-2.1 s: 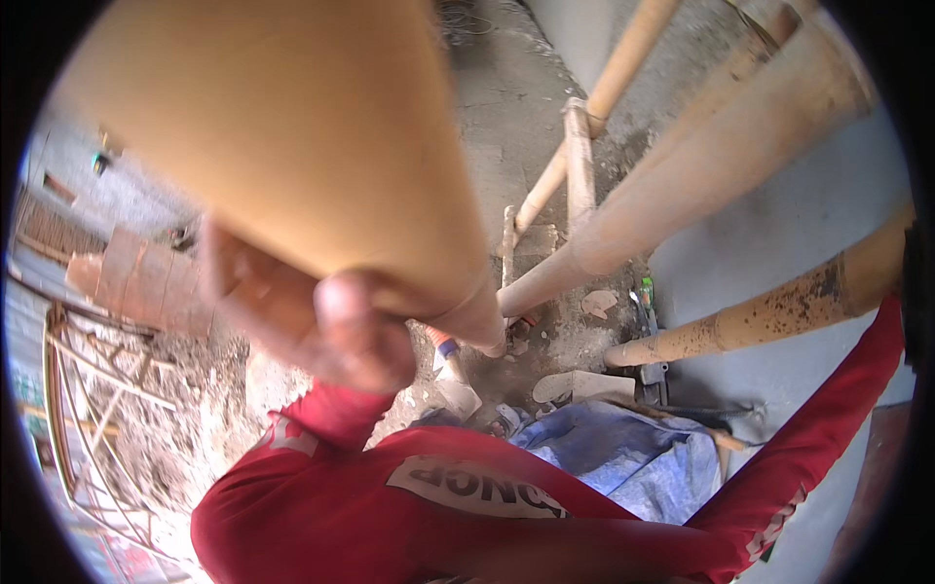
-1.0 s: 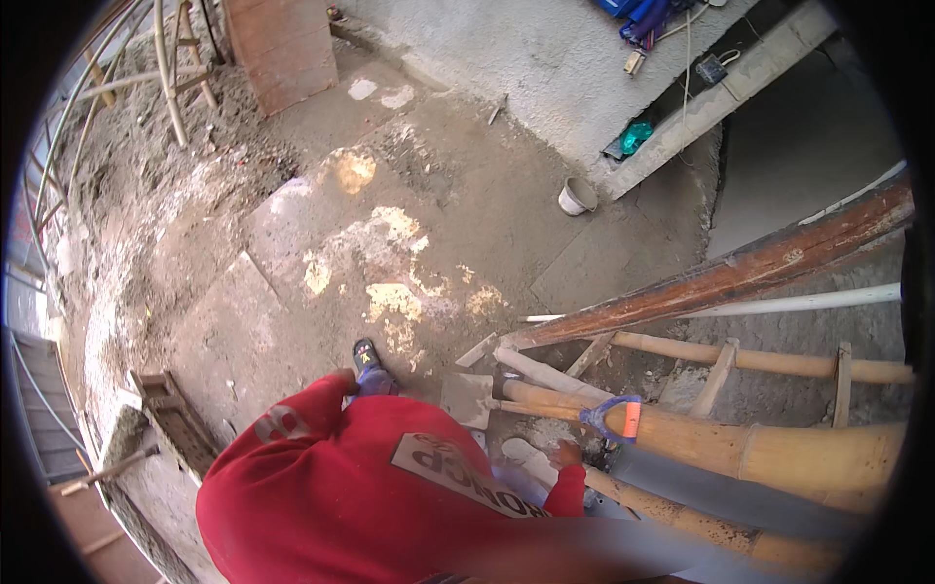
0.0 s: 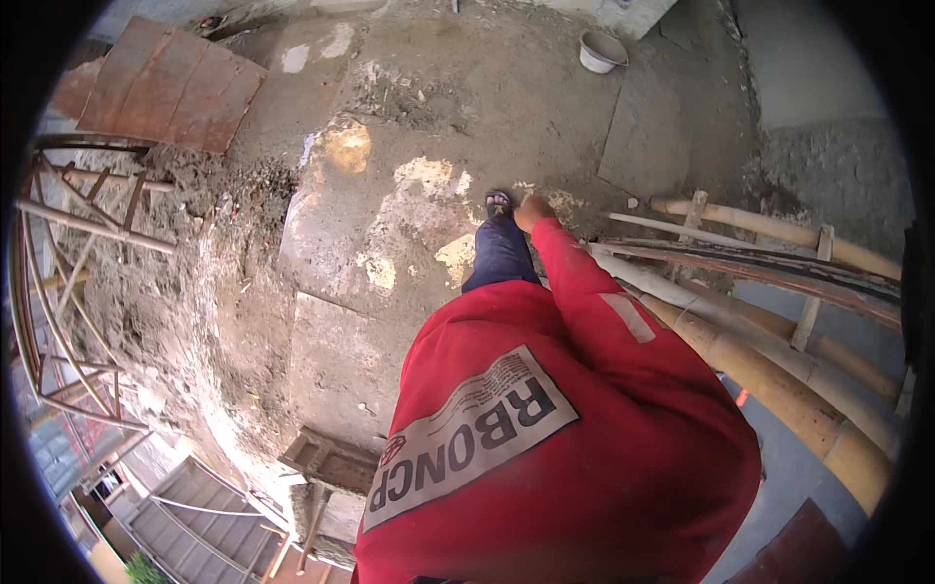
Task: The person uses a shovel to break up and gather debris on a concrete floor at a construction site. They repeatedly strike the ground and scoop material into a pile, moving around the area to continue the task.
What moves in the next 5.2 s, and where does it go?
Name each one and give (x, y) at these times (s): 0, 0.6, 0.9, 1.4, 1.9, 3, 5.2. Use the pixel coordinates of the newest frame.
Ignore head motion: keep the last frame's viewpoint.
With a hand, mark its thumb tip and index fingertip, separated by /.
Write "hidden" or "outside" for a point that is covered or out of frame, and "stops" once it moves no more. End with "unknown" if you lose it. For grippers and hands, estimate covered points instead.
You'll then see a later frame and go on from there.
shovel with wooden shaft and blue-orange D-handle: (618, 324) (618, 324) (618, 324) (618, 324) (618, 324) (645, 312) (597, 490)
left hand: (418, 395)/(413, 394) (326, 146)/(326, 140) (364, 190)/(362, 184) (601, 283)/(621, 272) (854, 428)/(878, 370) (843, 444)/(854, 409) unknown
right hand: (519, 210)/(523, 213) (534, 234)/(537, 235) (527, 332)/(526, 335) (437, 388)/(440, 388) (511, 480)/(512, 477) (718, 330)/(730, 332) (652, 583)/outside

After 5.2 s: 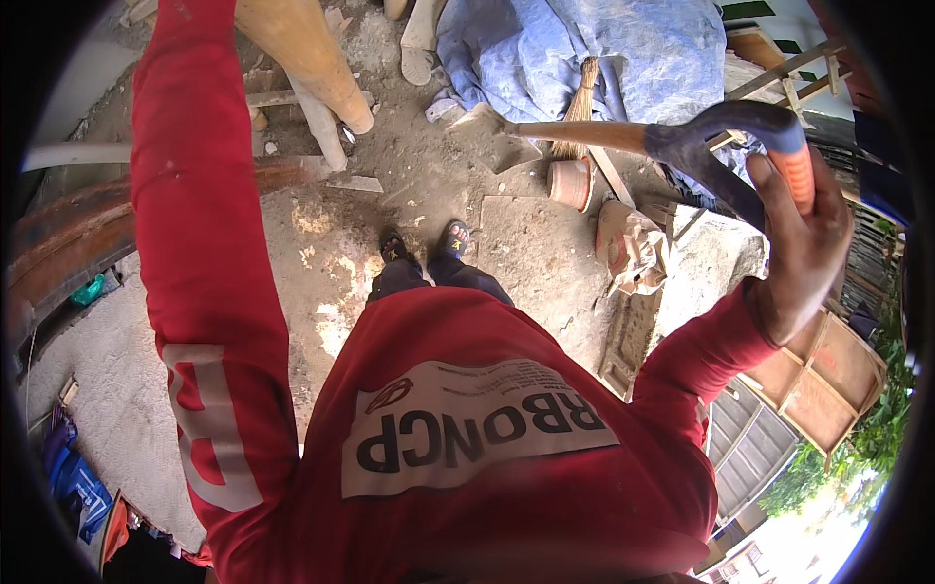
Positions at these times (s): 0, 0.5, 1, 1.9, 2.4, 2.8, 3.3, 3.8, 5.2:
shovel with wooden shaft and blue-orange D-handle: (584, 133) (543, 152) (444, 177) (464, 197) (461, 213) (474, 231) (466, 241) (579, 306) (535, 397)
right hand: (745, 153)/(754, 134) (598, 187)/(616, 184) (405, 257)/(397, 241) (412, 281)/(415, 263) (417, 314)/(413, 299) (455, 342)/(454, 327) (465, 360)/(456, 349) (624, 423)/(632, 406) (582, 478)/(584, 484)

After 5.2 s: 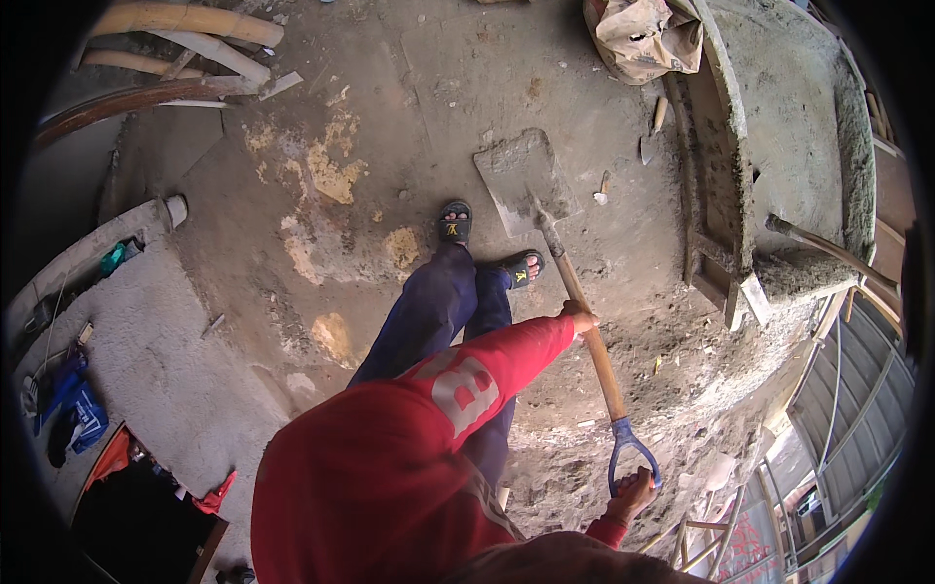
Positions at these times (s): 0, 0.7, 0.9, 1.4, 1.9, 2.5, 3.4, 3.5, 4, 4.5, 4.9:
shovel with wooden shaft and blue-orange D-handle: (587, 324) (437, 126) (396, 115) (513, 134) (626, 219) (493, 143) (472, 241) (415, 218) (328, 147) (426, 175) (383, 125)
left hand: (597, 320)/(584, 313) (428, 95)/(429, 101) (382, 82)/(390, 86) (494, 98)/(500, 109) (617, 189)/(612, 193) (476, 114)/(477, 120) (483, 221)/(481, 228) (427, 190)/(428, 195) (352, 125)/(366, 129) (447, 161)/(451, 164) (399, 120)/(404, 128)
right hand: (638, 469)/(639, 481) (501, 212)/(506, 217) (446, 245)/(452, 227) (653, 307)/(653, 317) (726, 369)/(726, 372) (596, 292)/(602, 275) (559, 340)/(561, 340) (484, 306)/(489, 304) (376, 283)/(378, 270) (534, 248)/(536, 251) (460, 130)/(462, 125)

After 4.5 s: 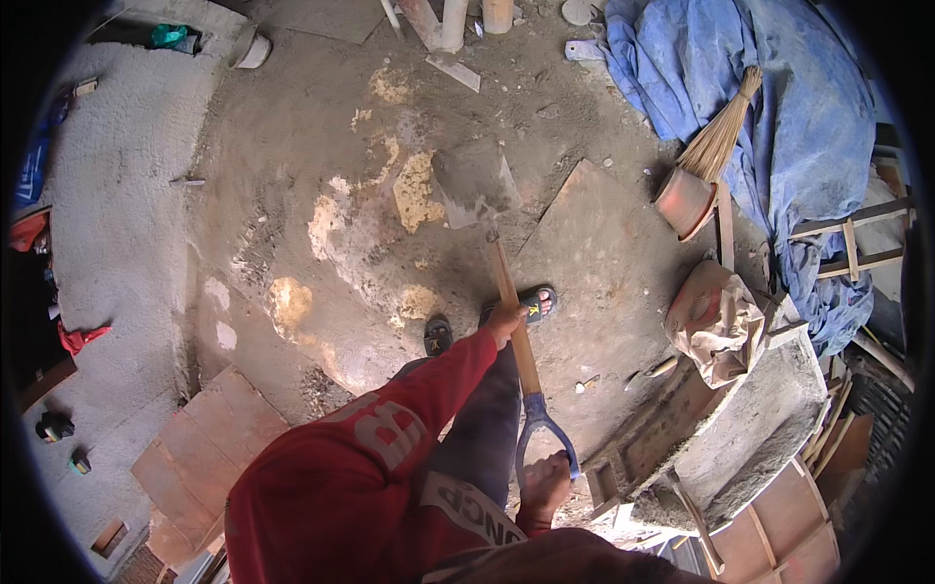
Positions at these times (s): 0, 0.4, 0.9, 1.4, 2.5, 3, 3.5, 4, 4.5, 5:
shovel with wooden shaft and blue-orange D-handle: (516, 321) (523, 251) (501, 177) (496, 206) (586, 164) (613, 275) (578, 333) (574, 254) (581, 184) (658, 275)
left hand: (528, 307)/(526, 308) (523, 234)/(517, 238) (498, 169)/(495, 176) (511, 209)/(505, 214) (581, 134)/(580, 145) (636, 285)/(626, 288) (591, 341)/(584, 343) (573, 243)/(569, 245) (574, 153)/(573, 159) (682, 280)/(670, 286)
right hand: (557, 457)/(558, 462) (590, 369)/(593, 366) (587, 262)/(589, 266) (604, 332)/(604, 337) (620, 347)/(629, 336) (640, 485)/(636, 490) (599, 498)/(603, 499) (601, 387)/(606, 390) (560, 343)/(583, 344) (706, 482)/(703, 497)

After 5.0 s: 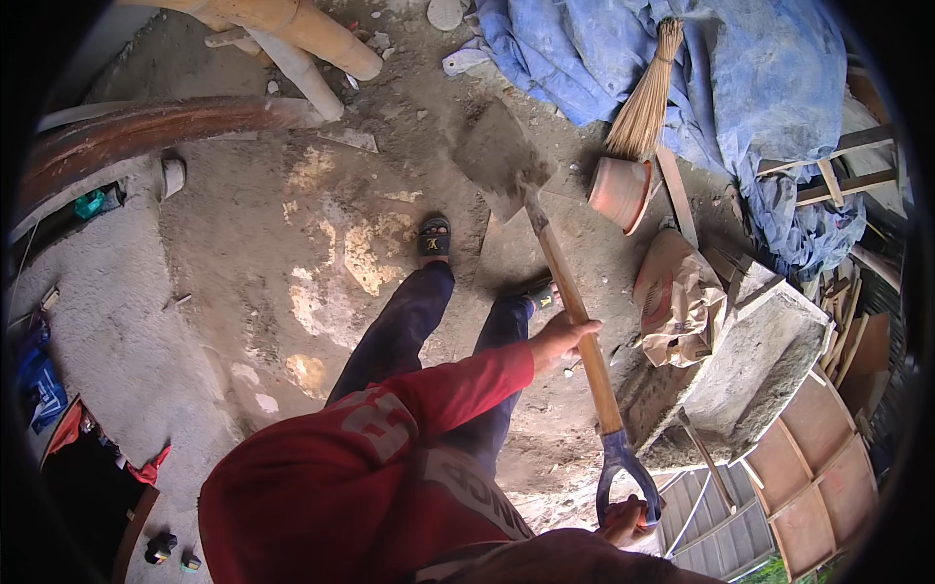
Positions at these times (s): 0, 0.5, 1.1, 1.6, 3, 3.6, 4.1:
shovel with wooden shaft and blue-orange D-handle: (577, 321) (631, 334) (650, 302) (556, 210) (590, 250) (482, 229) (499, 231)
left hand: (600, 323)/(594, 324) (653, 343)/(638, 345) (677, 307)/(664, 313) (545, 191)/(541, 199) (609, 253)/(588, 260) (487, 214)/(484, 219) (487, 196)/(481, 198)
right hand: (638, 494)/(637, 504) (707, 464)/(710, 473) (750, 420)/(756, 428) (662, 302)/(670, 301) (709, 366)/(713, 379) (566, 332)/(570, 333) (600, 326)/(599, 330)

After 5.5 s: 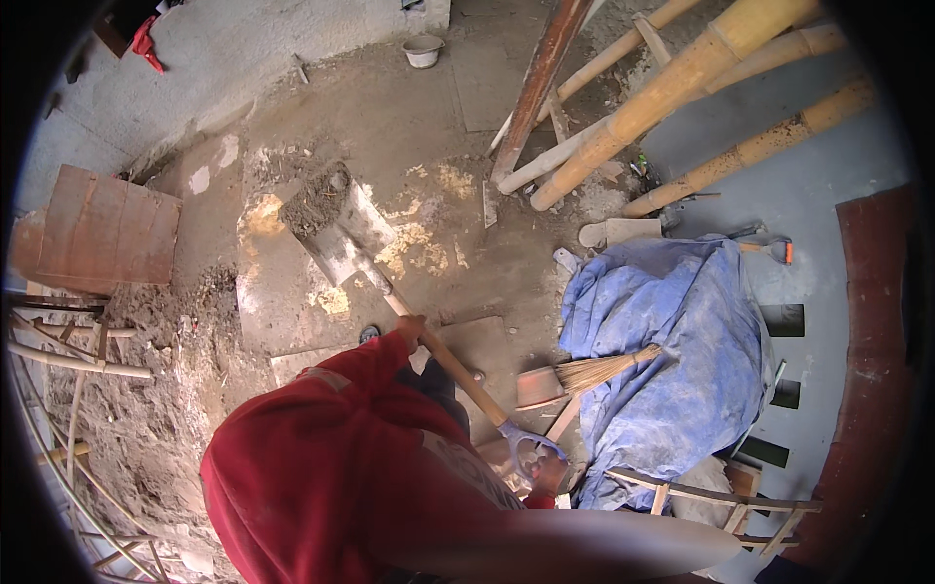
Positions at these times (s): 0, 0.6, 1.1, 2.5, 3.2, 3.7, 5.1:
shovel with wooden shaft and blue-orange D-handle: (431, 343) (328, 321) (304, 300) (293, 65) (277, 53) (285, 16) (295, 30)
left hand: (425, 310)/(423, 316) (315, 302)/(320, 309) (290, 296)/(295, 301) (307, 74)/(313, 79) (305, 119)/(310, 129) (283, 206)/(290, 214) (226, 180)/(232, 188)
right hand: (547, 446)/(544, 448) (480, 338)/(485, 341) (432, 253)/(439, 255) (300, 40)/(295, 32) (295, 58)/(291, 57) outside outside

